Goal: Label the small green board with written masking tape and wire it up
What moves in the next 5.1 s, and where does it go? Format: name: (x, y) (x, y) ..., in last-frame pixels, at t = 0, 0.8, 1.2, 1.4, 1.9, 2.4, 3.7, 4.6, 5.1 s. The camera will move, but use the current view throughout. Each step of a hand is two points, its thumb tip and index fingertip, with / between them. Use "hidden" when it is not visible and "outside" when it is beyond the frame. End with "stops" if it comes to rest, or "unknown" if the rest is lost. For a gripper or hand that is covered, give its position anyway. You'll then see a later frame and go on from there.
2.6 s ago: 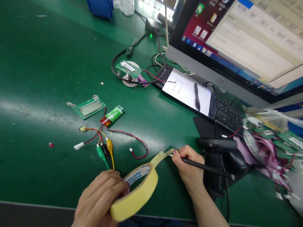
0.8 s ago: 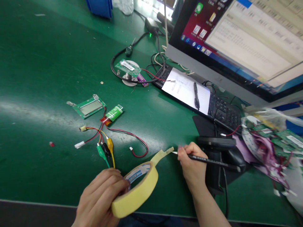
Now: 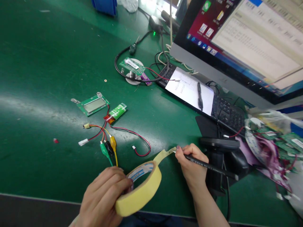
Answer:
long slim black pen: (206, 165) (206, 163) (206, 162) (206, 162) (208, 162) (207, 163) (208, 162) (210, 152) (219, 102)
left hand: (126, 185)/(133, 186) (127, 186)/(134, 186) (127, 185)/(134, 186) (128, 185)/(134, 186) (127, 185)/(134, 186) (128, 184)/(134, 186) (127, 187)/(134, 187) (129, 185)/(133, 187) (128, 191)/(132, 194)
right hand: (177, 148)/(184, 158) (177, 147)/(186, 158) (177, 147)/(186, 160) (178, 147)/(186, 159) (179, 145)/(187, 157) (178, 146)/(187, 158) (181, 146)/(189, 158) (194, 142)/(193, 155) (213, 106)/(216, 105)

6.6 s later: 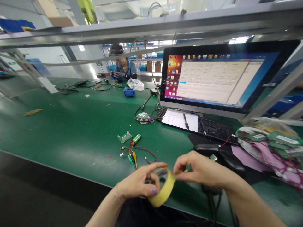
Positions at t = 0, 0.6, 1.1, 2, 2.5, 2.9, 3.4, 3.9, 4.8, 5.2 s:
yellow masking tape roll: (161, 187) (171, 178) (164, 177) (151, 164) (158, 167) (161, 171) (158, 168) (158, 168) (166, 136) (172, 138)
small written piece of masking tape: hidden hidden hidden hidden hidden hidden (169, 163) (171, 162) (188, 162) (195, 161)
left hand: (163, 199)/(169, 170) (176, 181)/(170, 158) (167, 183)/(166, 158) (155, 182)/(162, 183) (158, 177)/(155, 166) (165, 170)/(162, 159) (166, 165)/(166, 170) (165, 166)/(166, 170) (172, 148)/(181, 135) (148, 141)/(148, 133)
right hand: (178, 181)/(174, 180) (189, 175)/(187, 173) (176, 168)/(177, 168) (167, 179)/(173, 173) (167, 165)/(171, 165) (165, 168)/(166, 167) (171, 162)/(171, 163) (169, 167)/(169, 160) unknown

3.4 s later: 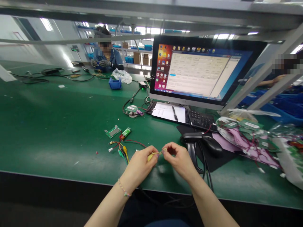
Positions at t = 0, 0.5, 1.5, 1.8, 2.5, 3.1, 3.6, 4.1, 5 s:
yellow masking tape roll: (151, 158) (152, 157) (157, 129) (164, 129) stops
small green display board: (113, 132) (113, 132) (113, 132) (113, 132) (115, 127) (144, 137) (151, 142) (145, 142) (146, 144)
small written piece of masking tape: (160, 153) (163, 151) (179, 149) (185, 148) (158, 148) (146, 136) (148, 140) hidden hidden
left hand: (158, 154)/(159, 159) (157, 155)/(159, 158) (163, 139)/(171, 126) (139, 133)/(139, 125) (116, 132)/(111, 127) (147, 141)/(142, 129) (152, 142)/(150, 136) (147, 138)/(146, 136) (148, 141)/(147, 138)

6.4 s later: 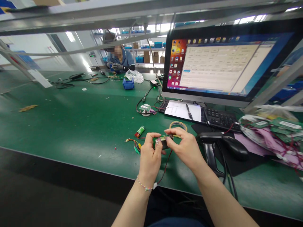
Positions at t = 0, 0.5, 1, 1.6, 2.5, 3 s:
left hand: (160, 138)/(160, 136) (165, 147)/(161, 137) (165, 146)/(159, 138) (160, 139)/(156, 140) unknown
right hand: (167, 138)/(164, 133) (168, 140)/(164, 142) (167, 138)/(164, 135) (164, 149)/(162, 148) (210, 120)/(201, 123) unknown

